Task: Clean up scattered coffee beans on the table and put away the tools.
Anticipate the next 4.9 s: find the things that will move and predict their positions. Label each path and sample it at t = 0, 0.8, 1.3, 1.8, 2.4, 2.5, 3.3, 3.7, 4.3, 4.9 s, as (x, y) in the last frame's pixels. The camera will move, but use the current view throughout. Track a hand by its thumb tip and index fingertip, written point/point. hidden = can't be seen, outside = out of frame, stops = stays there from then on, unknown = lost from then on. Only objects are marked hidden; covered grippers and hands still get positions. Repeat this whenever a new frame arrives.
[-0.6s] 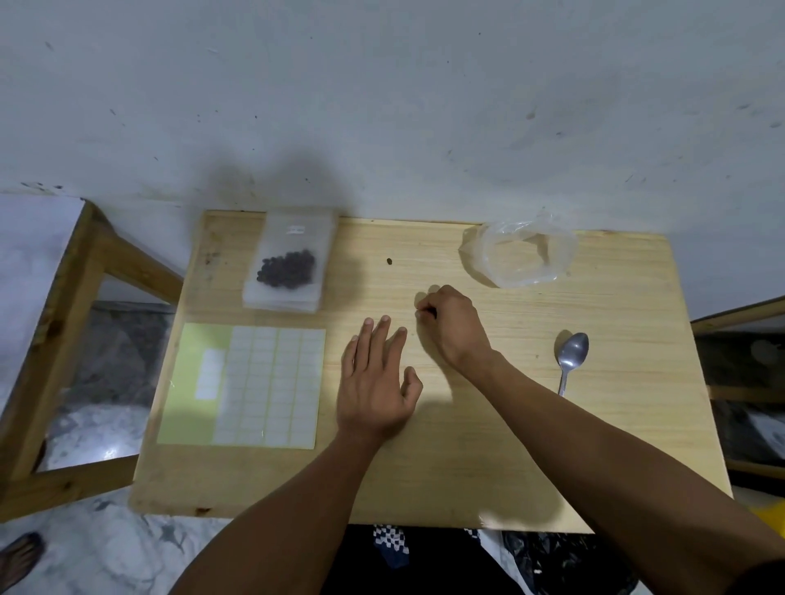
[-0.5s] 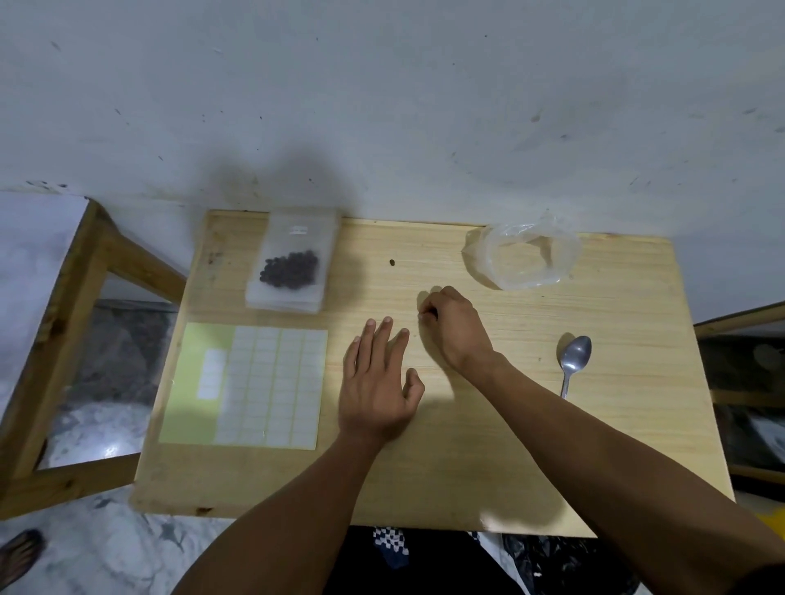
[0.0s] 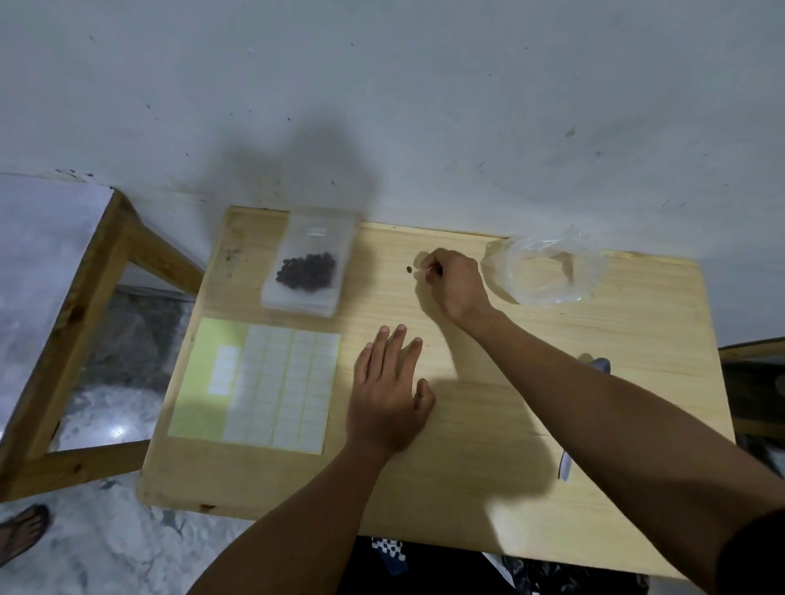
clear plastic bag: (548, 270) (548, 270) (548, 270) (548, 270) (548, 270) (548, 270) (548, 270) (548, 270) (589, 311) outside
left hand: (418, 380)/(412, 342) (421, 384)/(412, 340) (420, 384)/(412, 345) (482, 458)/(483, 416) (544, 493)/(546, 446) (544, 494)/(547, 448) (550, 492)/(546, 452) (553, 490)/(547, 447) (551, 490)/(544, 446) (546, 492)/(544, 450)
right hand: (436, 275)/(424, 274) (423, 278)/(410, 281) (484, 400)/(483, 402) outside outside outside (666, 453)/(655, 441) (590, 284)/(614, 265) (637, 351)/(635, 334) outside

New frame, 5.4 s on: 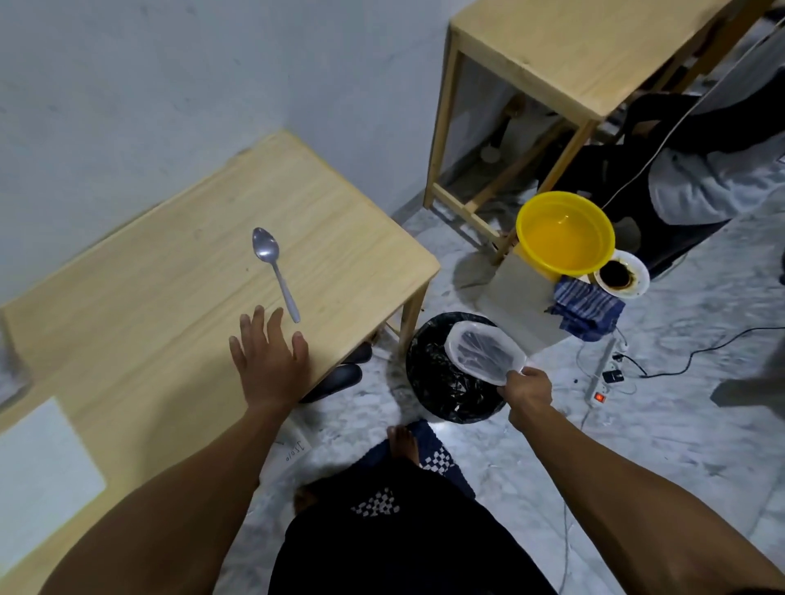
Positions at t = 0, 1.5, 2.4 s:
clear plastic bag: (483, 351) (429, 380) (429, 380)
metal spoon: (275, 267) (255, 270) (209, 202)
left hand: (291, 340)/(275, 317) (164, 359)/(134, 345) (162, 358)/(134, 347)
right hand: (509, 373)/(517, 368) (278, 279)/(273, 284) (222, 213)/(222, 213)

